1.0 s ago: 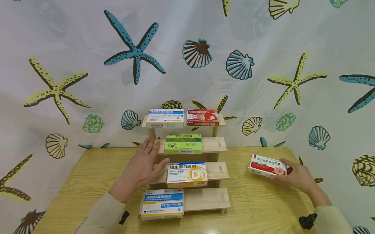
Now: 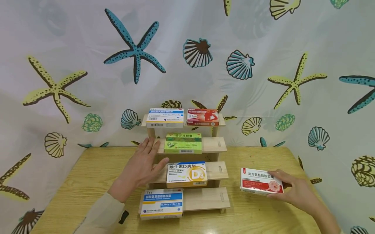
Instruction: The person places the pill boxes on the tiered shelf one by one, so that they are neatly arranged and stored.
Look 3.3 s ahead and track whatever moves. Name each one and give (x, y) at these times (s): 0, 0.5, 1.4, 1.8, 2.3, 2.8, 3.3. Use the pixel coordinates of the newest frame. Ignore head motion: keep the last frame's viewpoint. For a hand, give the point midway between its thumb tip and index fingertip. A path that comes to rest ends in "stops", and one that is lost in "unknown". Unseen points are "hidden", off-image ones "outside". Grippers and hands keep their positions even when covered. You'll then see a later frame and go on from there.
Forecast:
white and red pill box: (261, 181) (251, 194) (219, 204) (212, 202) (208, 200) (207, 200) hidden
right hand: (249, 176) (240, 186) (212, 195) (205, 194) (201, 193) (200, 193) unknown

